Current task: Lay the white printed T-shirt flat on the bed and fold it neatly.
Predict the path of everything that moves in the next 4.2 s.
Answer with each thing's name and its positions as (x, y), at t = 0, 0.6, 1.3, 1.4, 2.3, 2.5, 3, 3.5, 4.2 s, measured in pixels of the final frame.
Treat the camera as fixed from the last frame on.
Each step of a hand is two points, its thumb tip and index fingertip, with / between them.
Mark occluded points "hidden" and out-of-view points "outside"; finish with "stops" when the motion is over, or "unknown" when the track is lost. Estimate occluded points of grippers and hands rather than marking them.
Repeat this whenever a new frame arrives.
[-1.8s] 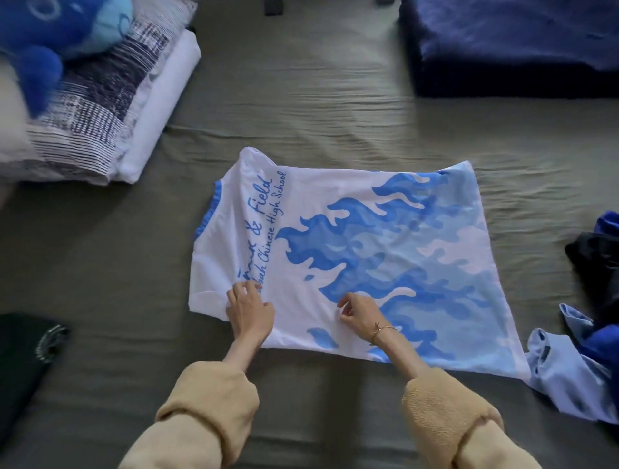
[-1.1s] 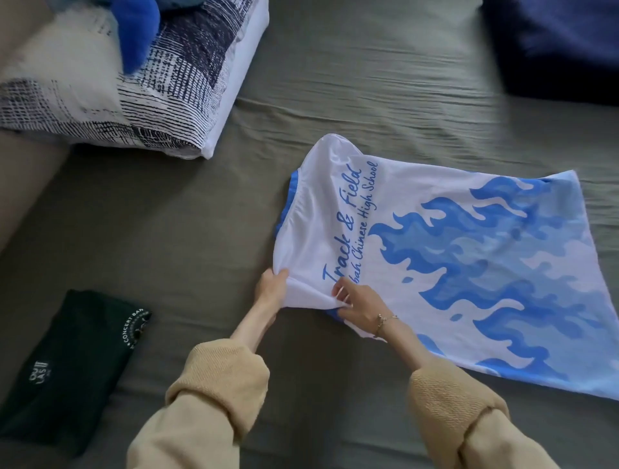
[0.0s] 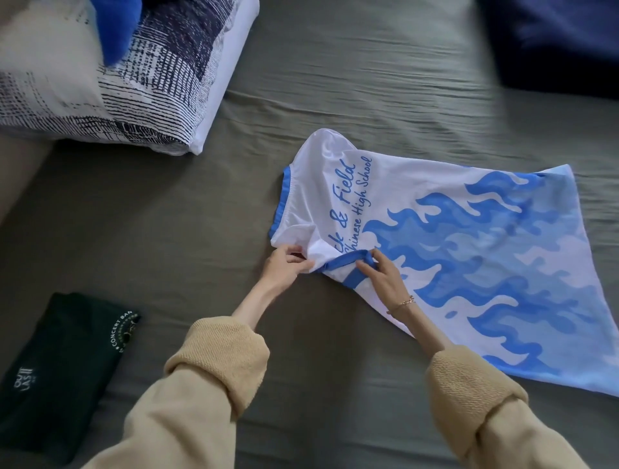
white T-shirt with blue flame print: (435, 261) (438, 262) (439, 261) (437, 261) (425, 271) (423, 270) (415, 270) (416, 273) (410, 264)
left hand: (311, 261)/(303, 253) (279, 318)/(276, 332) (274, 388)/(251, 345) (268, 390)/(251, 351) (263, 292)/(245, 294) (263, 289)/(257, 293) (262, 248)/(251, 258) (294, 177)/(289, 183) (324, 153)/(324, 152)
right hand: (357, 260)/(358, 261) (319, 346)/(316, 348) (350, 356)/(374, 347) (347, 358)/(374, 345) (314, 323)/(312, 311) (299, 323)/(291, 311) (307, 262)/(302, 259) (338, 177)/(345, 163) (349, 164)/(346, 157)

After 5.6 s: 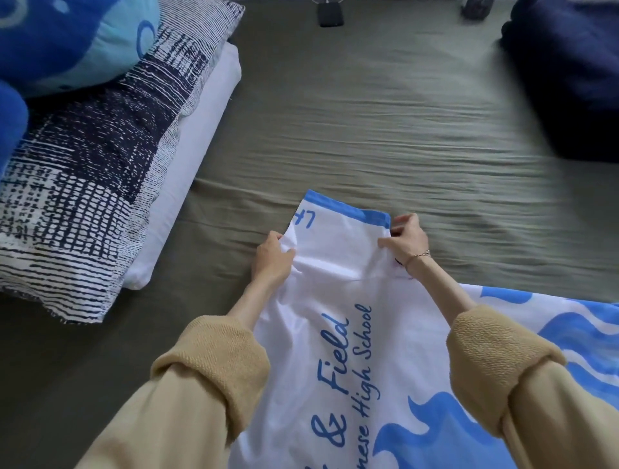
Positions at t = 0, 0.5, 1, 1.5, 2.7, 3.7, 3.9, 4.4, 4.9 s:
white T-shirt with blue flame print: (426, 416) (438, 440) (419, 431) (434, 427) (448, 423) (417, 407) (420, 406) (418, 419) (418, 419)
left hand: (293, 248)/(284, 245) (357, 265)/(364, 238) (513, 293)/(490, 288) (532, 296)/(519, 293) (553, 275)/(559, 269) (449, 266)/(449, 263) (429, 257)/(422, 267) (472, 299)/(468, 263) outside/(599, 416)
right hand: (377, 241)/(389, 224) (478, 276)/(459, 273) outside outside outside (548, 273)/(538, 256) (548, 264)/(547, 261) (527, 308)/(535, 275) outside

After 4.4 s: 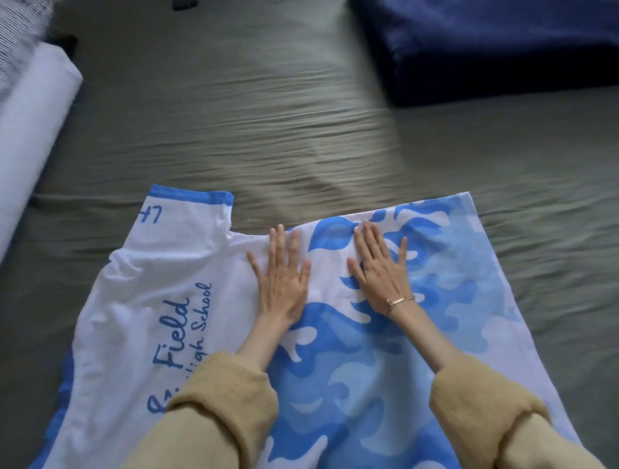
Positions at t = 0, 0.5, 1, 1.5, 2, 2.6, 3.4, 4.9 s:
white T-shirt with blue flame print: (285, 372) (285, 372) (285, 372) (296, 414) (305, 443) (294, 456) (287, 395) (291, 364)
left hand: (304, 257)/(292, 225) (408, 380)/(395, 335) outside outside outside outside outside (330, 422)/(333, 403)
right hand: (353, 254)/(359, 223) (455, 349)/(477, 314) (544, 439)/(579, 426) outside outside outside (552, 449)/(537, 431) (425, 408)/(432, 407)

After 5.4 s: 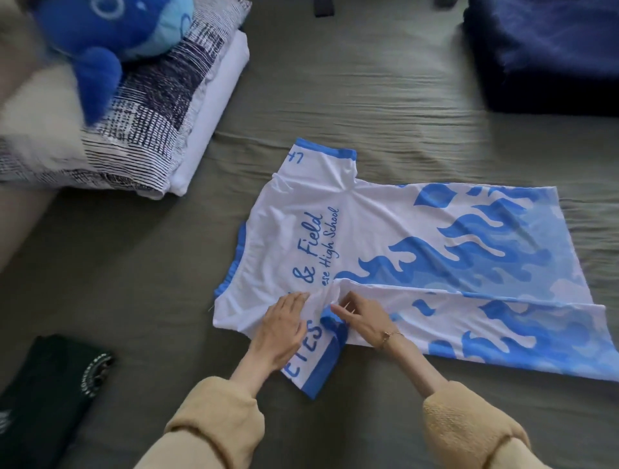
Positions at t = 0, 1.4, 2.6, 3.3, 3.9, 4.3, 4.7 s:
white T-shirt with blue flame print: (397, 269) (380, 260) (378, 259) (383, 265) (385, 266) (383, 260) (384, 269)
left hand: (305, 314)/(307, 286) (283, 277)/(285, 264) (275, 258)/(262, 222) (259, 280)/(269, 286) (344, 219)/(355, 209) (364, 188)/(374, 177) (355, 197)/(357, 203)
right hand: (332, 306)/(339, 307) (317, 265)/(322, 244) (317, 254)/(307, 253) (314, 286)/(311, 294) (429, 220)/(423, 209) (486, 198)/(480, 187) (527, 222)/(512, 216)

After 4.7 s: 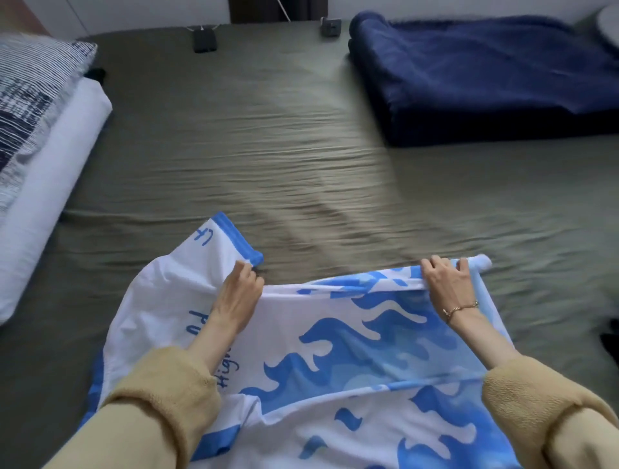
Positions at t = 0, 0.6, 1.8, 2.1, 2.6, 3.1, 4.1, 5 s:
white T-shirt with blue flame print: (295, 372) (305, 402) (305, 398) (316, 406) (296, 404) (279, 415) (268, 425) (262, 423)
left hand: (248, 281)/(255, 284) (253, 382)/(258, 366) (336, 392)/(329, 348) (240, 354)/(249, 321) (171, 336)/(176, 284) (128, 407)/(127, 399) (129, 435)/(149, 393) (119, 397)/(114, 418)
right hand: (440, 274)/(425, 268) (488, 349)/(470, 333) (440, 348)/(448, 320) (325, 345)/(319, 328) (235, 323)/(241, 327) (186, 411)/(180, 406) (196, 428)/(181, 442) (219, 363)/(216, 358)

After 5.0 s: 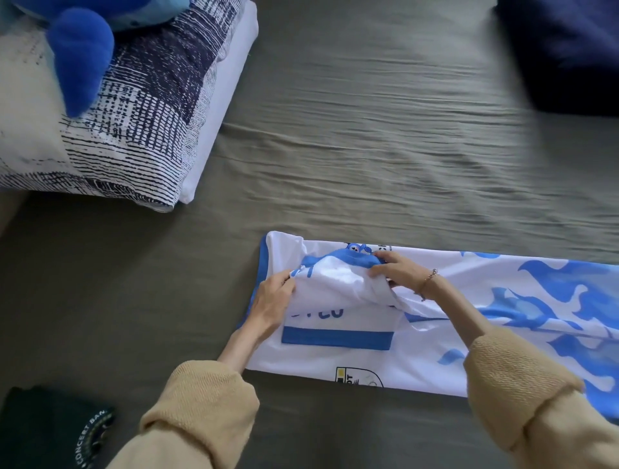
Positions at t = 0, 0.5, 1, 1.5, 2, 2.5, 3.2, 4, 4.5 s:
white T-shirt with blue flame print: (426, 321) (431, 322) (452, 321) (452, 321) (483, 325) (491, 328) (398, 316) (352, 311) (352, 312)
left hand: (290, 277)/(290, 292) (296, 278)/(284, 272) (353, 298)/(349, 262) (505, 335)/(503, 295) (597, 396)/(590, 346) outside (401, 366)/(398, 350) (266, 333)/(262, 346) (319, 304)/(309, 268)
right hand: (368, 272)/(362, 269) (387, 265)/(394, 261) (377, 295)/(379, 262) (568, 317)/(586, 292) outside outside (408, 272)/(413, 262) (293, 278)/(300, 247) (343, 276)/(351, 246)

